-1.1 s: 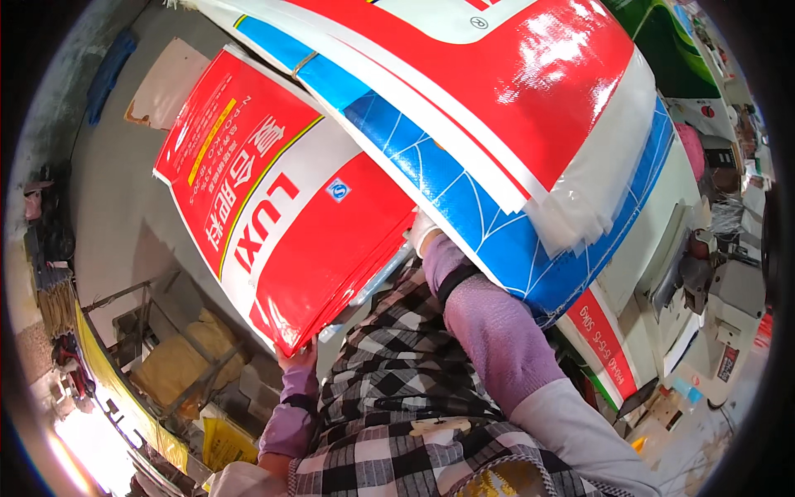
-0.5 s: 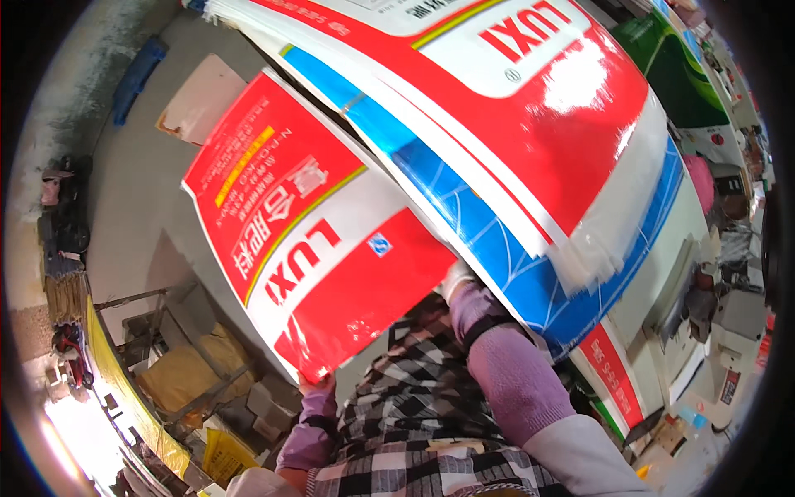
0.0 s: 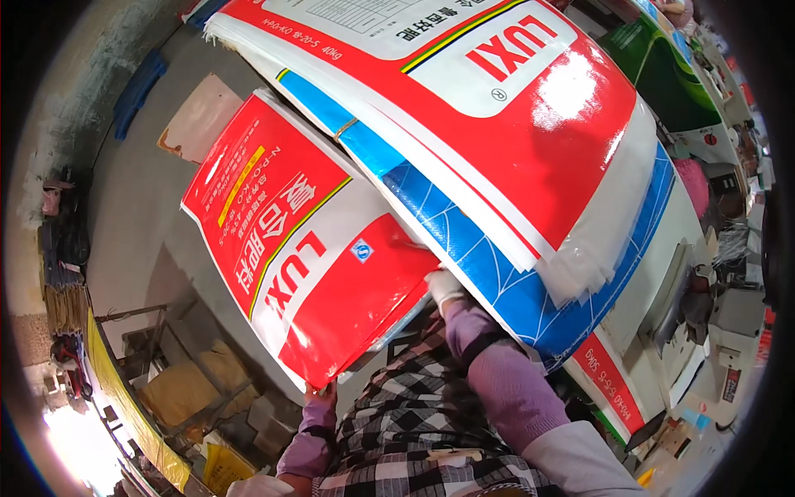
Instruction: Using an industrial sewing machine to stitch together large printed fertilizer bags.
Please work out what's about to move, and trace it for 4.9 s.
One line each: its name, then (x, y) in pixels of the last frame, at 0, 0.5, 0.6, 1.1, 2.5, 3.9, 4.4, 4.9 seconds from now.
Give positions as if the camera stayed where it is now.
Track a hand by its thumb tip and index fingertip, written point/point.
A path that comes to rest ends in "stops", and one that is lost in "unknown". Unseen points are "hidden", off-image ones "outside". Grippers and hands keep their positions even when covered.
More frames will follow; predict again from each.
bundle of red fertilizer bags with Chinese lettering: (298, 242) (259, 259) (290, 247) (310, 245) (384, 354) hidden hidden hidden
stack of red and white LUXI bags: (453, 81) (453, 81) (453, 81) (453, 81) (453, 81) (548, 99) (472, 37) (633, 161)
red LUXI bag with clear liner: (453, 56) (453, 56) (453, 56) (453, 56) (453, 56) (516, 63) (448, 30) (562, 103)
left hand: (307, 380)/(320, 374) (316, 383)/(314, 377) (310, 383)/(315, 379) (302, 377)/(319, 364) (385, 294)/(380, 262) (384, 257)/(388, 238) (408, 128)/(395, 121) (444, 238)/(416, 239)
right hand: (427, 275)/(431, 270) (371, 329)/(365, 327) (404, 313)/(402, 309) (433, 276)/(431, 276) (517, 274)/(537, 225) (540, 232)/(546, 192) (566, 221)/(566, 218) (559, 349)/(563, 337)

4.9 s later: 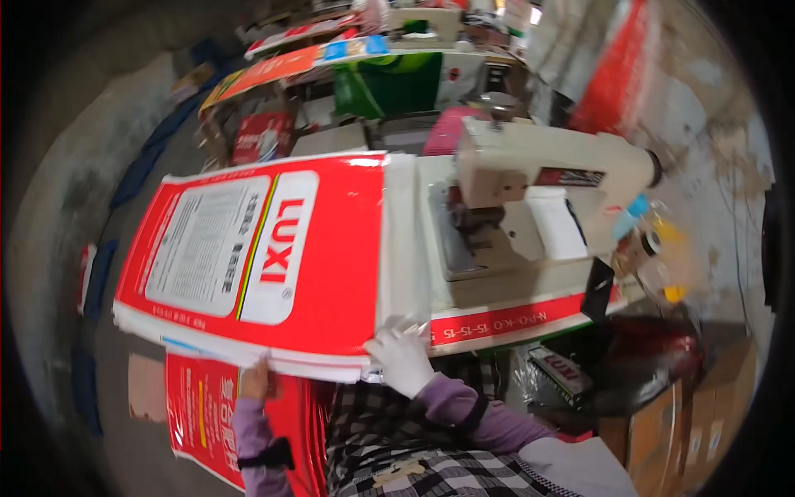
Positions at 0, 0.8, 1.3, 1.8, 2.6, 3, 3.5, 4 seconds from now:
stack of red and white LUXI bags: (261, 255) (252, 268) stops
red LUXI bag with clear liner: (255, 246) (244, 245) (240, 249) (245, 253) (244, 287) (246, 315) (236, 314) (252, 280)
left hand: (269, 367)/(264, 378) (368, 313)/(365, 316) (323, 315)/(329, 319) (329, 327)/(319, 329) (282, 443)/(276, 442) (247, 468)/(241, 450) (240, 474)/(240, 458) (212, 152)/(217, 142)
right hand: (377, 362)/(370, 354) (384, 305)/(388, 310) (353, 328)/(366, 298) (342, 339)/(345, 336) (332, 343)/(345, 336) (427, 267)/(440, 255) (400, 269)/(397, 262) (378, 357)/(378, 336)

